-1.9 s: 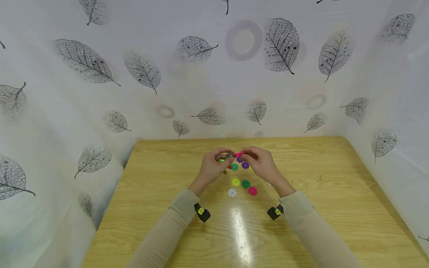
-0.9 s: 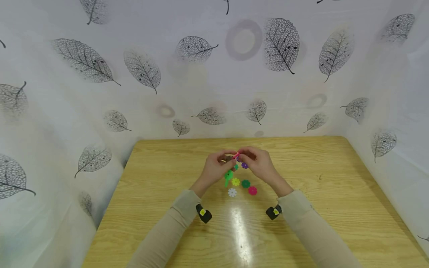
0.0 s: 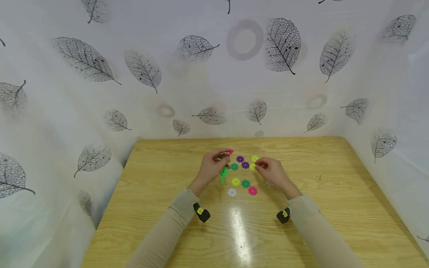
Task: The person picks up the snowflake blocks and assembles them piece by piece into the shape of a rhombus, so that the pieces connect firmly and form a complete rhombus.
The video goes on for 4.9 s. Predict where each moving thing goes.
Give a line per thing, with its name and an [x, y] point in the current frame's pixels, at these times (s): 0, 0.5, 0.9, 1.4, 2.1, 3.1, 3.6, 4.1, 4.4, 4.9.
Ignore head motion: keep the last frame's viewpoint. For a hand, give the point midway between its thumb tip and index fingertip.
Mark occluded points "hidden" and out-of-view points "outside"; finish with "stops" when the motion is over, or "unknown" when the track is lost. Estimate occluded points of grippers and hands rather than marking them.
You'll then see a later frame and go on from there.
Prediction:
yellow snowflake block: [253, 166] [253, 166] [253, 166] [254, 166] [255, 167] [246, 157] [241, 154] stops
left hand: [231, 154] [229, 154] [231, 155] [229, 153] [231, 156] [230, 158] [233, 160] stops
right hand: [255, 166] [253, 166] [252, 166] [253, 167] [253, 168] [248, 155] [244, 151] stops

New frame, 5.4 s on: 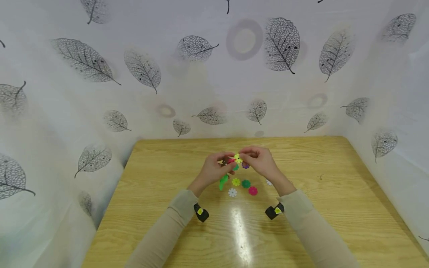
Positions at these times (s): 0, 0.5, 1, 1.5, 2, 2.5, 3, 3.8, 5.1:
dark green snowflake block: [246, 184] [246, 184] [246, 184] [246, 184] [246, 184] [246, 183] [246, 177] [244, 158] [241, 157]
right hand: [240, 155] [239, 155] [244, 154] [243, 168] [242, 181] [245, 184] [246, 175] [246, 157] [241, 154]

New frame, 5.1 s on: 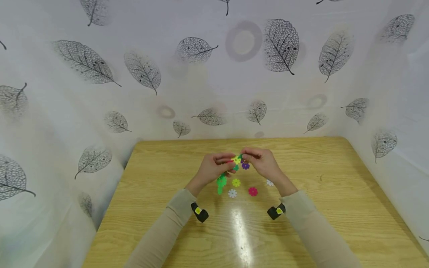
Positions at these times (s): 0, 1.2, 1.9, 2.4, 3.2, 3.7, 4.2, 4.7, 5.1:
snowflake block assembly: [225, 168] [222, 173] [222, 174] [221, 174] [219, 172] [219, 172] [218, 173] stops
yellow snowflake block: [237, 160] [231, 160] [229, 161] [228, 160] [225, 157] [223, 156] [223, 158] [226, 160] [226, 161]
dark green snowflake block: [241, 158] [237, 158] [236, 159] [236, 158] [231, 155] [229, 153] [229, 155] [232, 158] [232, 159]
pink snowflake block: [253, 191] [253, 191] [253, 191] [253, 191] [253, 191] [252, 190] [252, 184] [247, 165] [244, 159]
right hand: [241, 155] [239, 157] [238, 157] [246, 162] [250, 189] [251, 192] [250, 187] [248, 161] [245, 155]

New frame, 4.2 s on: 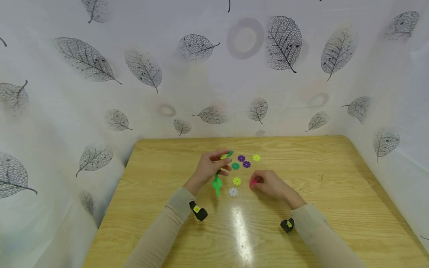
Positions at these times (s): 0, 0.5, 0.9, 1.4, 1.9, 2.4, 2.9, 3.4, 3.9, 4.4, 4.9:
snowflake block assembly: [219, 171] [220, 174] [220, 174] [221, 175] [221, 175] [222, 176] [223, 176] [224, 178] [224, 179] [228, 181] [233, 183]
yellow snowflake block: [224, 156] [227, 159] [227, 159] [229, 160] [229, 161] [230, 161] [230, 161] [231, 162] [231, 165] [233, 172] [235, 175]
dark green snowflake block: [230, 154] [233, 157] [234, 157] [235, 158] [236, 159] [237, 159] [237, 160] [237, 161] [236, 163] [236, 165] [236, 168]
pink snowflake block: [253, 183] [248, 163] [245, 157] [242, 156] [243, 156] [243, 156] [242, 156] [241, 158] [240, 159] [239, 160] [239, 162]
left hand: [231, 156] [233, 159] [234, 159] [235, 160] stops
right hand: [251, 185] [249, 160] [246, 154] [242, 153] [243, 151] [243, 153] [242, 154] [242, 154] [241, 155] stops

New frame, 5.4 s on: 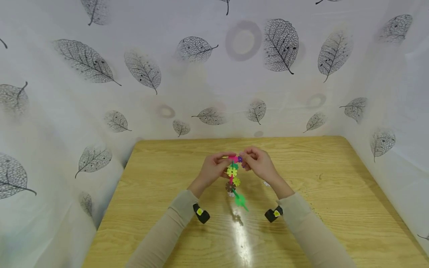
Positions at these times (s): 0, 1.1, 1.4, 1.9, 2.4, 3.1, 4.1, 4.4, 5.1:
snowflake block assembly: [231, 181] [226, 178] [225, 179] [224, 178] [222, 176] [225, 176] stops
yellow snowflake block: [232, 172] [227, 170] [226, 170] [225, 170] [223, 168] [226, 168] stops
dark green snowflake block: [233, 165] [228, 164] [227, 164] [226, 164] [225, 161] [226, 161] [229, 161] stops
pink snowflake block: [233, 159] [228, 157] [228, 158] [227, 157] [225, 155] [226, 154] [229, 155] stops
yellow snowflake block: [237, 182] [235, 181] [236, 182] [239, 181] [237, 165] [233, 160] stops
left hand: [234, 158] [228, 156] [228, 156] [228, 156] [226, 153] [227, 153] [228, 154] stops
right hand: [241, 155] [236, 181] [237, 182] [238, 183] [239, 168] [235, 163] stops

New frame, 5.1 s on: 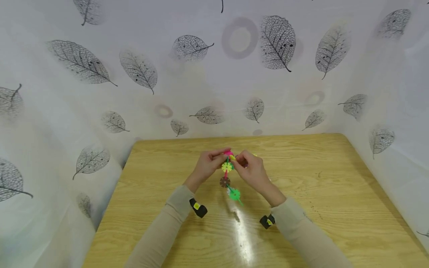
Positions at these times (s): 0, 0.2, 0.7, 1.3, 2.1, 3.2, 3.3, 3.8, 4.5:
snowflake block assembly: [226, 175] [224, 175] [218, 173] stops
yellow snowflake block: [227, 167] [225, 166] [220, 165] stops
dark green snowflake block: [228, 160] [226, 159] [221, 158] stops
pink snowflake block: [228, 153] [227, 152] [222, 152] stops
yellow snowflake block: [232, 157] [231, 157] [226, 158] stops
white snowflake block: [230, 191] [230, 191] [230, 191] [230, 191] [232, 190] [234, 170] [234, 168] [231, 164] [230, 162]
left hand: [229, 153] [227, 151] [222, 150] stops
right hand: [233, 163] [231, 163] [231, 164] [231, 183] [230, 190] [236, 171] [236, 169] [233, 164] [232, 162]

